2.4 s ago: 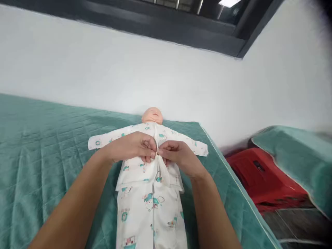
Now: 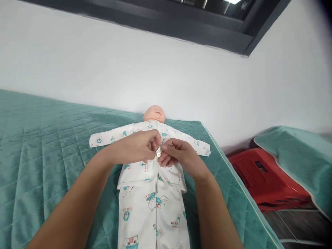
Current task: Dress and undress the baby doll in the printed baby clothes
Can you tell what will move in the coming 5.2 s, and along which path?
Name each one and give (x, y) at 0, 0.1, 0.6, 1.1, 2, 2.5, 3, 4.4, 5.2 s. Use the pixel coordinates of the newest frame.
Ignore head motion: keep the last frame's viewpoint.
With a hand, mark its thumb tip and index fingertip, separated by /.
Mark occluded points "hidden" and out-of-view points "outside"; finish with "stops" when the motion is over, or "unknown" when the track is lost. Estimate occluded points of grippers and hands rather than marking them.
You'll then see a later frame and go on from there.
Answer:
white printed baby shirt: (154, 153) (153, 153) (153, 153) (153, 151) (152, 148) (152, 152) (149, 152) (151, 150) (153, 167)
white printed baby pants: (154, 215) (154, 215) (154, 215) (154, 215) (154, 215) (154, 215) (154, 215) (154, 215) (151, 207)
left hand: (152, 153)/(159, 148) (151, 154)/(158, 149) (149, 155)/(149, 158) (132, 123)/(135, 122) (88, 144)/(91, 132) (90, 146)/(94, 137) (88, 145)/(93, 137) (88, 144)/(92, 138) (88, 194)/(97, 181)
right hand: (163, 144)/(163, 151) (163, 144)/(164, 151) (165, 143)/(166, 149) (174, 135)/(173, 127) (197, 158)/(202, 149) (199, 162)/(194, 154) (157, 157)/(155, 154) (140, 183)/(130, 187) outside

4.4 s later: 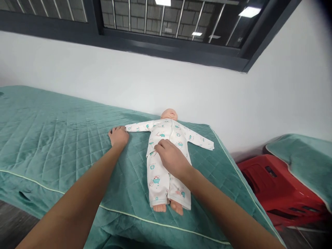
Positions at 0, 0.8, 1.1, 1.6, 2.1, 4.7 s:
white printed baby pants: (167, 181) (167, 173) (167, 172) (166, 176) (167, 176) (169, 172)
left hand: (125, 131)/(126, 129) (129, 157)/(133, 152) (151, 210)/(153, 203) (144, 207)/(145, 209) (143, 221)/(146, 215) (159, 124)/(163, 127)
right hand: (163, 151)/(156, 154) (170, 208)/(167, 203) (165, 201)/(162, 201) (171, 212)/(168, 213) (187, 215)/(183, 204) (186, 133)/(182, 132)

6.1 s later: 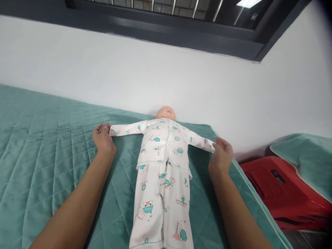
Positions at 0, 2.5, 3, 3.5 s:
right hand: (214, 144)/(219, 139) outside/(238, 239) unknown

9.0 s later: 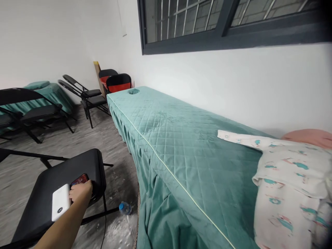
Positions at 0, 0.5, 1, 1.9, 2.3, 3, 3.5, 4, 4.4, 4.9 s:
white printed baby shirt: (296, 164) (296, 164) (296, 164) (309, 184) (310, 185) (310, 185) (309, 185) (318, 184) (321, 185) (317, 185)

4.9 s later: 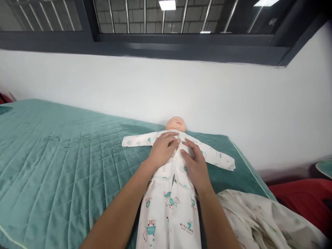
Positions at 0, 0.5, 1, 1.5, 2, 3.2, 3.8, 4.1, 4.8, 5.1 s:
left hand: (180, 140)/(179, 148) (173, 159)/(177, 160) (174, 161)/(176, 160) (176, 161)/(177, 161) (174, 161)/(178, 159) (176, 160)/(177, 159) (173, 159)/(175, 157) (174, 158)/(177, 156) (177, 160)/(178, 157) (163, 143)/(161, 142)
right hand: (183, 150)/(183, 143) (178, 158)/(183, 140) (177, 158)/(183, 141) (177, 159)/(181, 143) (177, 158)/(183, 142) (177, 158)/(179, 144) (177, 157)/(177, 157) (178, 157)/(177, 158) (197, 148)/(193, 144) (194, 148)/(196, 156)

